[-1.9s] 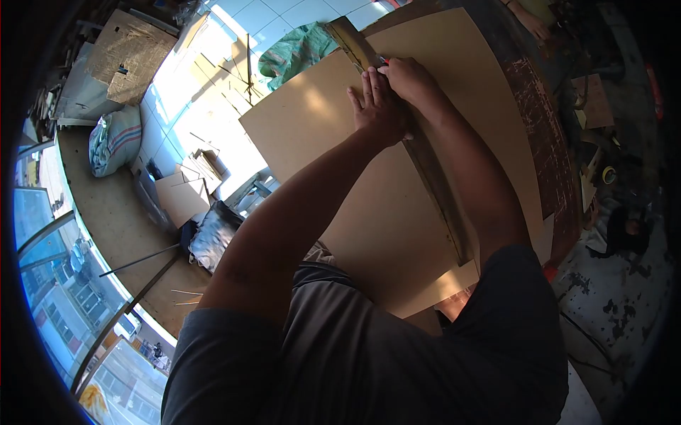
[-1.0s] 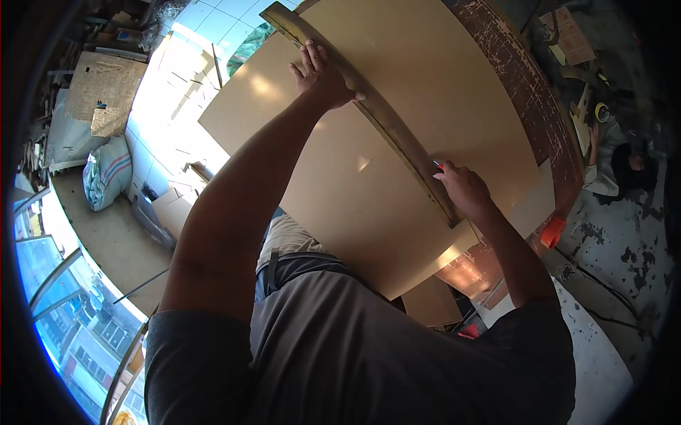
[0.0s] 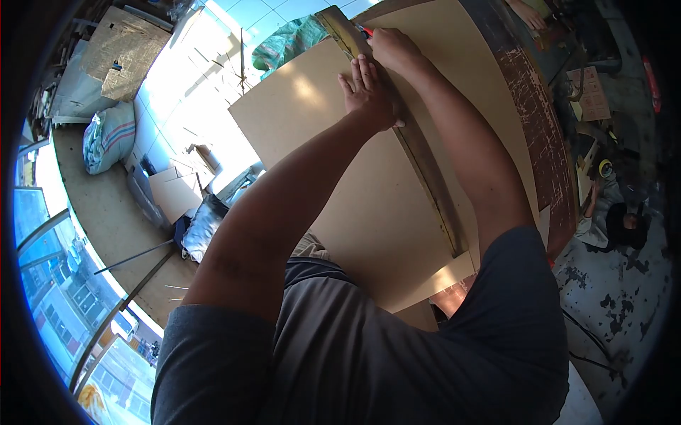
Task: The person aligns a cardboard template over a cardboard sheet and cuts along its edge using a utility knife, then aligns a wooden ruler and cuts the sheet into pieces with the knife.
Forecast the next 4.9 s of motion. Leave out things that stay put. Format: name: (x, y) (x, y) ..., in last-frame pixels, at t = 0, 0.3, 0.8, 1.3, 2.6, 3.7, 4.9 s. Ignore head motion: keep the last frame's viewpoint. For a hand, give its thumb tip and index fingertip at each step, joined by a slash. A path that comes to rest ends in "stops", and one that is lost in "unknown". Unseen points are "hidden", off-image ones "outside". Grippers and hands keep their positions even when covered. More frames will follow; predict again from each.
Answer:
red utility knife: (367, 32) (366, 31) (422, 117) (467, 209) (390, 64) (365, 29) (448, 171)
right hand: (375, 42)/(378, 45) (373, 46)/(376, 48) (425, 125)/(433, 127) (469, 209)/(475, 209) (393, 76)/(407, 81) (386, 52)/(380, 46) (451, 178)/(459, 178)

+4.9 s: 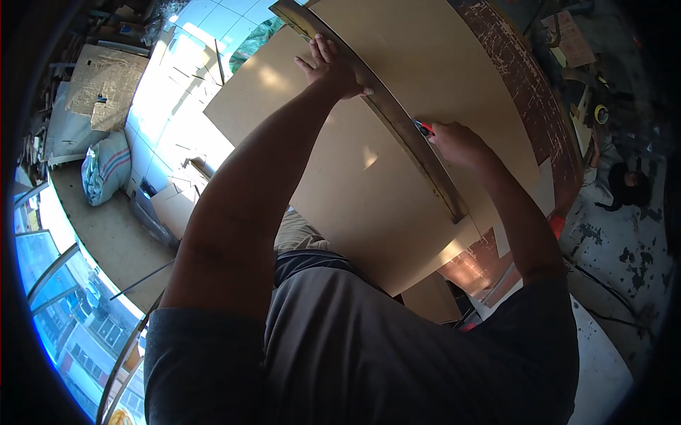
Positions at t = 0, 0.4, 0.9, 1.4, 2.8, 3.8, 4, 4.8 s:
red utility knife: (425, 129) (470, 203) (511, 264) (516, 247) (509, 250) stops
long wooden ruler: (387, 109) (392, 115) (392, 116) (402, 126) (396, 122) (385, 105) (384, 103) (400, 108)
wide brown cardboard piece: (335, 159) (335, 159) (335, 159) (335, 159) (353, 171) (353, 168) (354, 170) (355, 162)
left hand: (369, 94)/(331, 43) (368, 91)/(328, 39) (364, 86)/(324, 37) (316, 187)/(271, 165) (338, 245)/(344, 232) (345, 242)/(351, 227) stops
right hand: (430, 137)/(440, 137) (477, 211)/(482, 210) (509, 270)/(514, 270) (513, 248)/(524, 251) (435, 217)/(453, 210) (447, 201)/(451, 194) (447, 200)/(450, 193) (458, 198)/(461, 193)

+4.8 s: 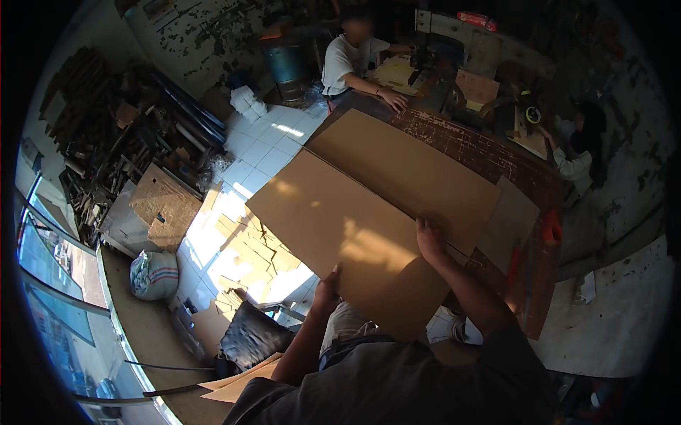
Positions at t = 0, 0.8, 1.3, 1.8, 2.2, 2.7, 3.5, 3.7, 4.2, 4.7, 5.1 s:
long wooden ruler: (361, 185) (359, 184) (357, 187) (355, 188) (355, 186) (355, 188) (383, 163) (392, 161) (396, 162) stops
wide brown cardboard piece: (349, 237) (347, 233) (343, 232) (340, 232) (339, 231) (340, 235) (334, 231) (321, 216) (288, 189) (191, 188) (147, 196)
left hand: (336, 269)/(345, 264) (335, 270)/(345, 263) (337, 268)/(350, 265) (333, 271)/(344, 267) (324, 262)/(339, 258) (307, 251)/(321, 248) (285, 244)/(301, 238) (271, 231)/(287, 225) (230, 201)/(242, 194) (147, 201)/(150, 200) (121, 220)/(114, 219)
right hand: (421, 226)/(421, 221) (417, 226)/(423, 226) (411, 234)/(417, 232) (408, 235)/(416, 232) (405, 233)/(415, 229) (405, 230)/(418, 234) (436, 200)/(444, 216) (443, 195)/(453, 209) (441, 201)/(455, 199) (419, 211)/(428, 203) (409, 213)/(415, 200)

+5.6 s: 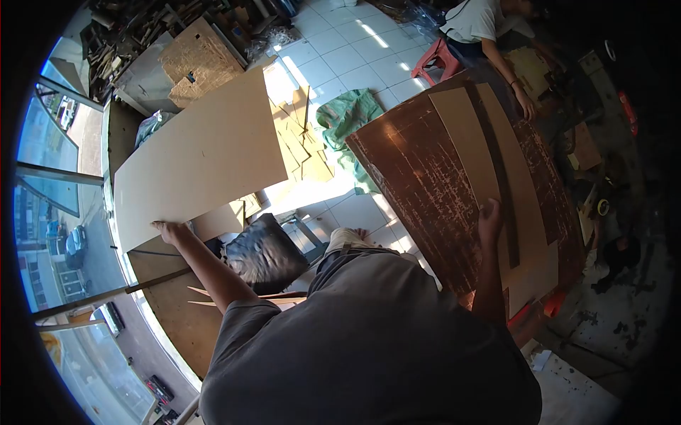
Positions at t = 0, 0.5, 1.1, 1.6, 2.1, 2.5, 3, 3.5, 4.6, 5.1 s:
long wooden ruler: (498, 168) (498, 168) (498, 168) (498, 168) (498, 168) (498, 168) (498, 168) (498, 168) (496, 174) (515, 207)
wide brown cardboard piece: (197, 156) (214, 226) (388, 292) (353, 293) (310, 230) (291, 230) (301, 228) (325, 240) (479, 326) (479, 326)
narrower brown cardboard piece: (495, 175) (495, 175) (495, 175) (495, 175) (495, 175) (495, 175) (495, 175) (495, 175) (489, 183) (464, 186)
left hand: (162, 208)/(154, 214) (190, 294)/(189, 279) (281, 256)/(289, 244) (334, 244)/(334, 241) (286, 228)/(285, 225) (270, 247)/(266, 250) (270, 247)/(272, 248) (262, 213)/(244, 213) (482, 206)/(481, 206) (455, 199)/(454, 200)
right hand: (482, 206)/(490, 199) (463, 193)/(464, 187) (428, 278)/(418, 264) (345, 282)/(339, 265) (391, 248)/(386, 241) (398, 242)/(394, 238) (423, 235)/(423, 228) (514, 250)/(527, 247) (507, 248)/(515, 245) (525, 271)/(518, 281)

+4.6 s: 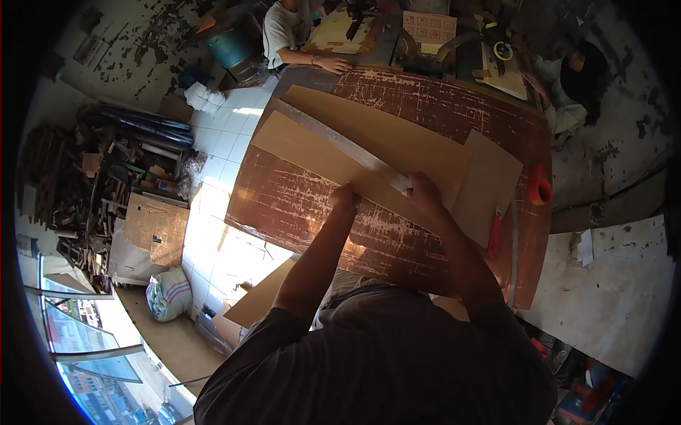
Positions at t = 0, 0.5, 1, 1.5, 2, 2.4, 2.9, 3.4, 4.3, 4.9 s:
long wooden ruler: (343, 143) (369, 153) (406, 152) (406, 145) (405, 147) (403, 147) (413, 156) (406, 151) stops
narrower brown cardboard piece: (365, 151) (335, 177) (291, 205) (243, 202) (255, 193) (242, 199) (251, 185) (312, 199) (332, 213) (336, 213)
left hand: (348, 180)/(349, 181) (307, 200)/(308, 201) (246, 229)/(254, 228) (200, 233)/(210, 238) (194, 227)/(202, 236) (185, 217)/(189, 229) (192, 212)/(192, 218) (209, 208)/(208, 211) (282, 254)/(273, 260) (300, 246)/(276, 245)
right hand: (401, 192)/(410, 181) (426, 198)/(439, 211) (463, 210)/(473, 220) (463, 211)/(481, 201) (461, 219)/(477, 205) (459, 220)/(475, 208) (458, 203)/(470, 190) (444, 174)/(450, 145) (432, 223)/(426, 223) (435, 224)/(436, 222)

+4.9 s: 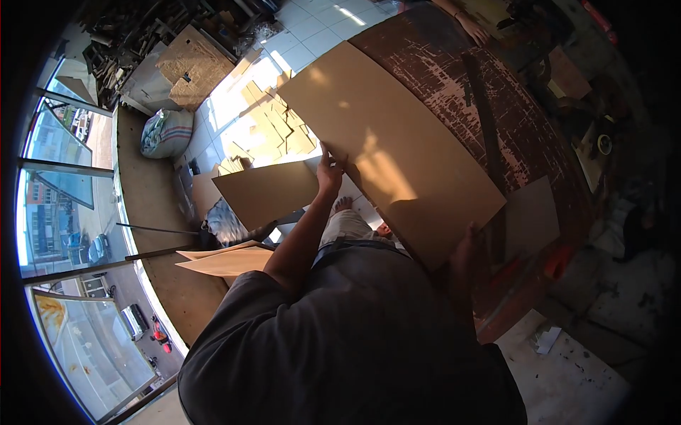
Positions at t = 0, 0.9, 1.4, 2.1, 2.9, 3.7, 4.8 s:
narrower brown cardboard piece: (394, 151) (394, 153) (410, 120) (400, 143) (390, 150) (369, 144) (375, 135)
left hand: (346, 157)/(321, 142) (331, 121)/(314, 107) (385, 80)/(360, 62) (351, 124)/(344, 106) (342, 161)/(336, 165) (319, 139)/(316, 142) (350, 173)/(346, 179)
right hand: (474, 225)/(471, 224) (487, 223)/(493, 213) (490, 231)/(487, 218) (491, 225)/(486, 212) (450, 235)/(457, 228) (510, 264)/(519, 270) (524, 251)/(534, 251)

